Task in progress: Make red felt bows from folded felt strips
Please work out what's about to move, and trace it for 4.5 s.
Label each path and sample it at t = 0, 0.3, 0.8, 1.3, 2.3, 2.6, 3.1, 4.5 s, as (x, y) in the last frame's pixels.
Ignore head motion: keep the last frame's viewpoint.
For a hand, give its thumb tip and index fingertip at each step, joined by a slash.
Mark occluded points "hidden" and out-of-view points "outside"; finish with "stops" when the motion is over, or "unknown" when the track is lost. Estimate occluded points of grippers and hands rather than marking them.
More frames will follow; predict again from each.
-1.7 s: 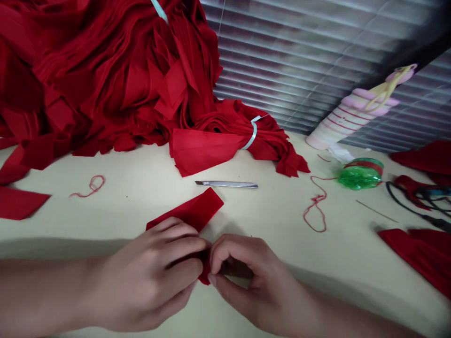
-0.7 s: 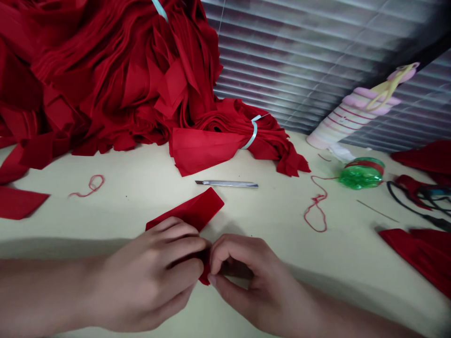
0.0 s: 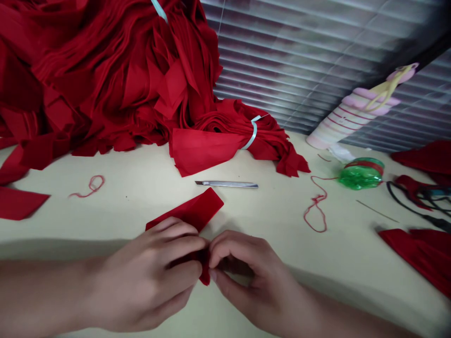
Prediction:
left hand: (195, 276)/(199, 282) (193, 277)/(197, 283) (192, 276)/(198, 283) (193, 273)/(201, 281) (192, 273)/(203, 279) (193, 275)/(207, 277) (195, 274)/(204, 274) (188, 277)/(191, 295)
right hand: (220, 270)/(211, 277) (217, 272)/(204, 274) (216, 272)/(203, 274) (217, 269)/(206, 270) (216, 263)/(218, 266) (215, 265)/(222, 266) (215, 263)/(210, 268) (218, 263)/(208, 267)

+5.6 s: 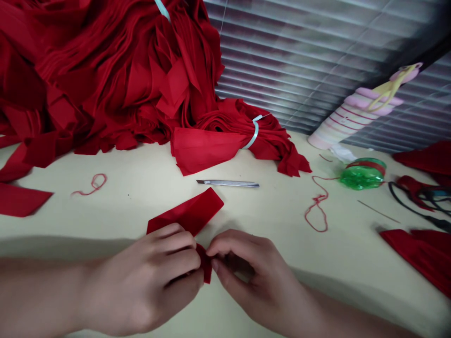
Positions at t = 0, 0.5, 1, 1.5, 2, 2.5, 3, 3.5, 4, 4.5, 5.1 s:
left hand: (194, 276)/(196, 289) (197, 286)/(199, 299) (196, 270)/(204, 281) (193, 261)/(205, 261) (194, 265)/(201, 268) (193, 264)/(197, 274) (197, 277)/(198, 281) (197, 279)/(198, 283) (198, 280)/(197, 284) (199, 282)/(200, 283) (200, 281)/(199, 281)

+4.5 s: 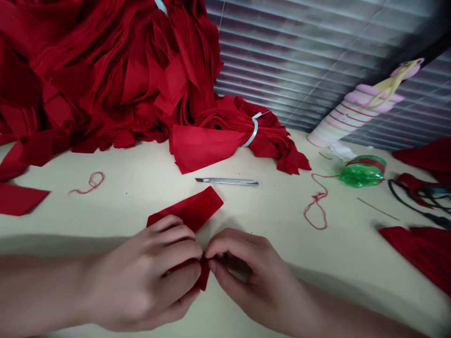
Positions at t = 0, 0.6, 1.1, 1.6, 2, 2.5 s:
red felt strip: (183, 231) (183, 231) (183, 231) (184, 231) (185, 240) (191, 253)
left hand: (197, 280)/(198, 280) (198, 279)/(197, 279) (193, 278)/(193, 287) (193, 273)/(195, 282) (194, 268)/(207, 250) (155, 239)/(199, 223)
right hand: (217, 262)/(206, 266) (217, 263)/(206, 267) (217, 261)/(206, 265) (218, 262)/(208, 270) (227, 263)/(224, 265) (239, 260)/(240, 254)

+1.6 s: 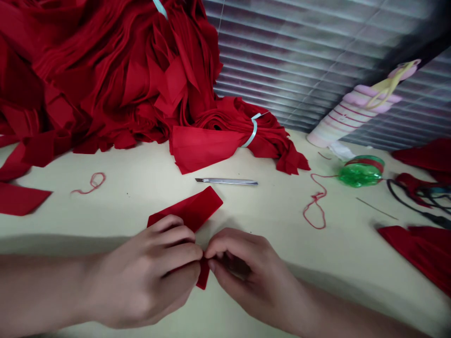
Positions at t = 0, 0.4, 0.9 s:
red felt strip: (184, 231) (186, 240) (191, 252)
left hand: (193, 271)/(195, 281) (194, 267)/(207, 249) (156, 239)/(199, 222)
right hand: (217, 261)/(208, 268) (227, 262)/(224, 263) (238, 259)/(239, 253)

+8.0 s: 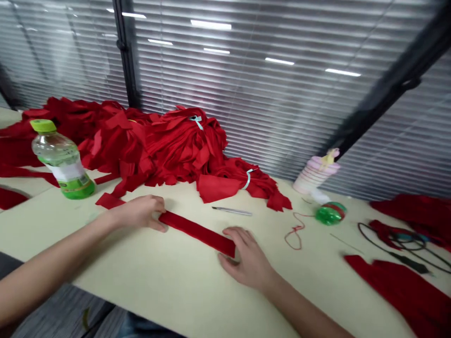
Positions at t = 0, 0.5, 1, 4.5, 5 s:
red felt strip: (197, 233) (211, 235) (208, 231) (180, 235) (188, 241)
right hand: (225, 251)/(223, 235) (227, 247)/(224, 234) (229, 241)/(226, 238) (217, 252)/(216, 253) (217, 255)/(215, 256)

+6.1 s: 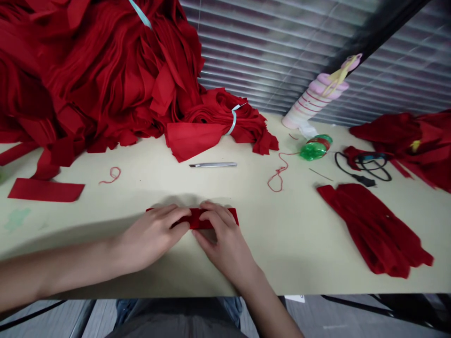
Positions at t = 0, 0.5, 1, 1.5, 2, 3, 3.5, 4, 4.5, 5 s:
left hand: (178, 227)/(186, 228) (185, 228)/(190, 226) (186, 230)/(189, 228) (183, 226)/(189, 224) (183, 228)/(192, 223) (184, 229)/(184, 233) (191, 217)/(192, 221) unknown
right hand: (197, 229)/(197, 221) (197, 229)/(196, 221) (205, 230)/(197, 216) (205, 227)/(197, 216) (203, 225)/(195, 224) (196, 218)/(195, 222) stops

